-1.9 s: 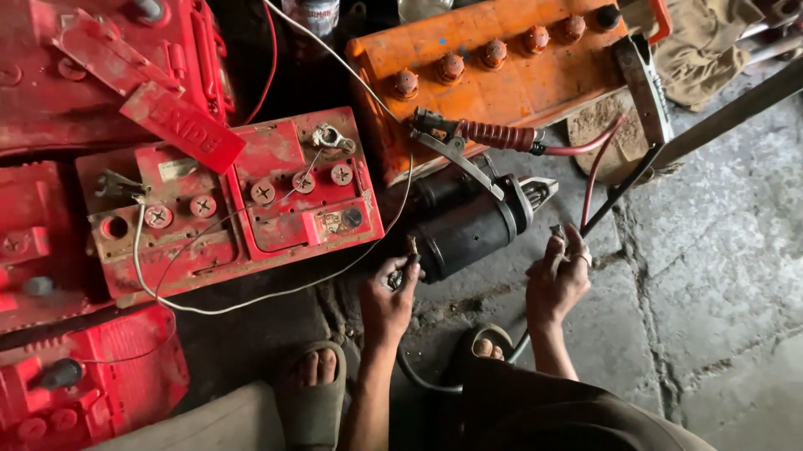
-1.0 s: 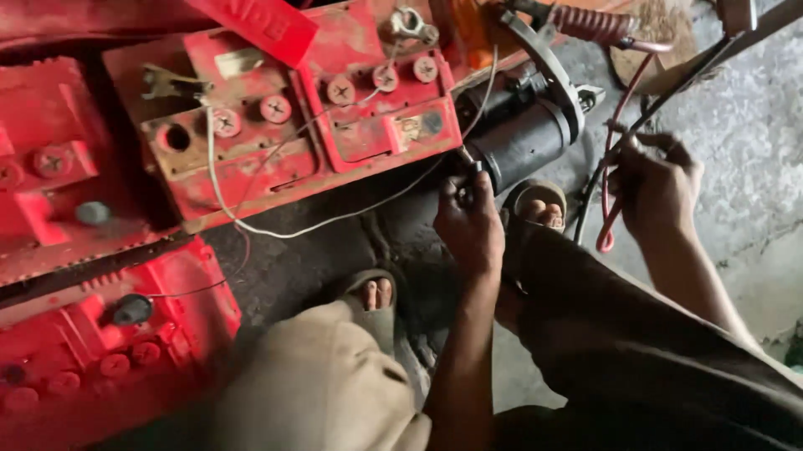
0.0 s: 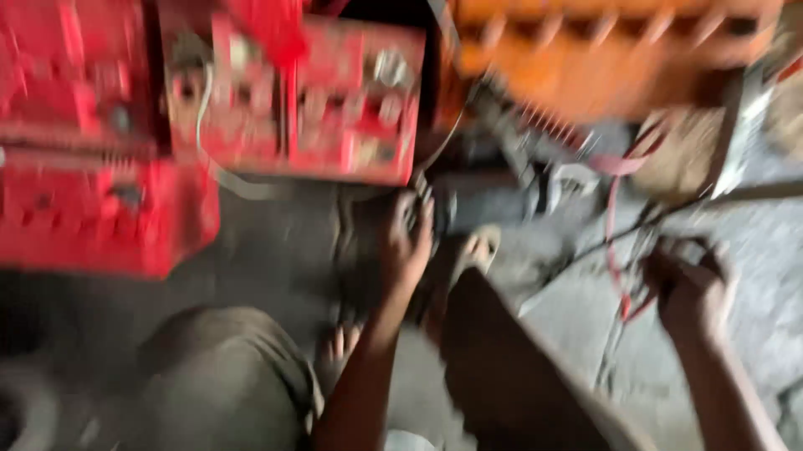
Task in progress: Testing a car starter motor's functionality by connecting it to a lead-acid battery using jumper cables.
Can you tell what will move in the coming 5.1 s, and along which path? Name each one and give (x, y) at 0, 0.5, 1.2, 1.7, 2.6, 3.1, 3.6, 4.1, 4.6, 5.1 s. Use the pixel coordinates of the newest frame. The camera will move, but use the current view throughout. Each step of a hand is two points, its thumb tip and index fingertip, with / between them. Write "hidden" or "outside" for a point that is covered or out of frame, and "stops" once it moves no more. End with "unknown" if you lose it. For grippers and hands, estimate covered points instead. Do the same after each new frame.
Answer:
black jumper cable: (561, 269) (549, 298) (574, 250) (506, 264) (543, 226) (536, 240) (548, 246) stops
red jumper cable: (611, 232) (603, 257) (634, 228) (613, 225) (628, 212) (625, 220) (620, 215) (622, 211) (626, 210) (622, 203)
left hand: (421, 217)/(415, 213) (429, 225)/(423, 217) (420, 222)/(415, 220) (411, 221)/(410, 213) (383, 220)/(380, 216) (386, 223)/(385, 219) (407, 217)/(406, 219) (415, 207)/(413, 211) (420, 206)/(416, 207) (420, 204)/(416, 206)
right hand: (674, 255)/(682, 241) (689, 302)/(694, 293) (706, 272)/(705, 270) (586, 265)/(580, 267) (450, 170)/(462, 181) (453, 164)/(465, 182) stops

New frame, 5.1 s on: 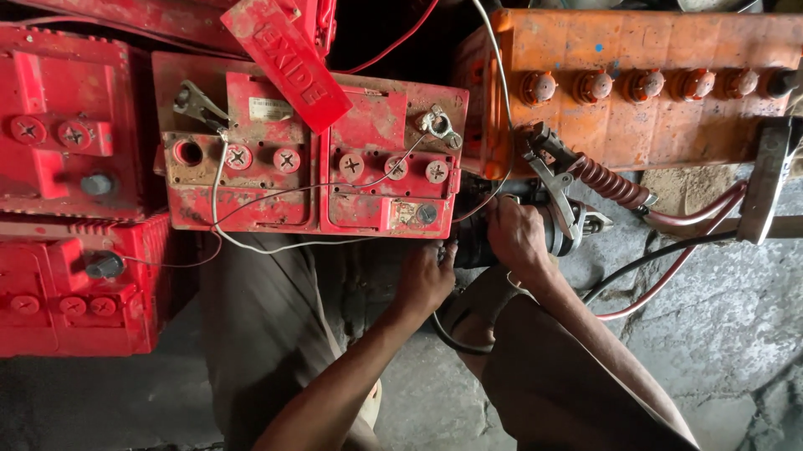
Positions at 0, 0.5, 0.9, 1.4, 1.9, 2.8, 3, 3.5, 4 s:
black jumper cable: (598, 286) (599, 288) (603, 292) (616, 291) (616, 291) (619, 292) (619, 292) (618, 293) (610, 295)
red jumper cable: (688, 253) (687, 256) (692, 258) (696, 270) stops
right hand: (488, 200)/(498, 216) (484, 197)/(495, 213) (488, 202)/(496, 215) (488, 197)/(496, 214) (487, 199)/(495, 211) (486, 199)/(494, 209) (485, 197)/(495, 210) (483, 195)/(496, 211) (508, 276)/(502, 258)

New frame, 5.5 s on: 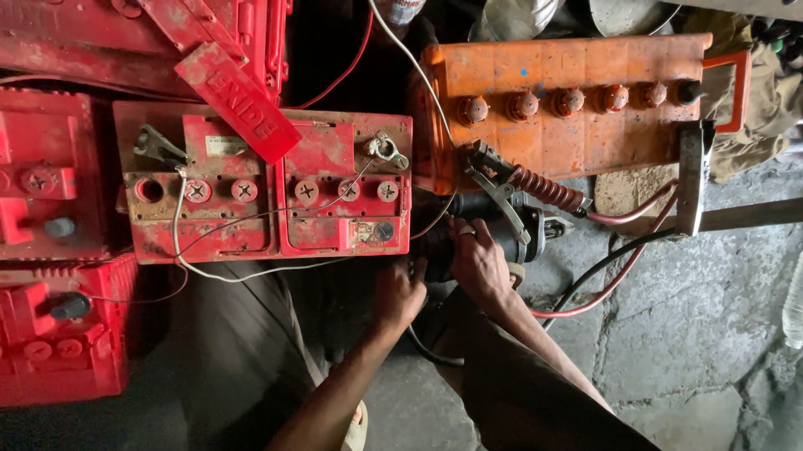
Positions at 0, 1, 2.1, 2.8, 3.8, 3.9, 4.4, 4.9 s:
right hand: (454, 235)/(453, 223) (456, 247)/(454, 225) (458, 245)/(456, 226) (458, 243)/(458, 228) (459, 246)/(461, 238) stops

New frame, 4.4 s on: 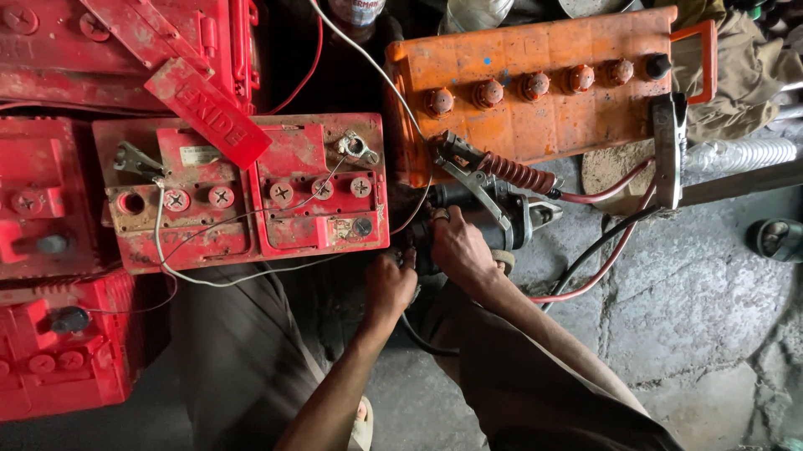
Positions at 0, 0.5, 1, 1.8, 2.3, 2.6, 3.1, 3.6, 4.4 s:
right hand: (441, 239)/(444, 230) (441, 240)/(445, 232) (440, 238)/(443, 229) (439, 240)/(444, 234) (437, 244)/(433, 228) (439, 232)/(439, 217) (436, 215)/(440, 214) stops

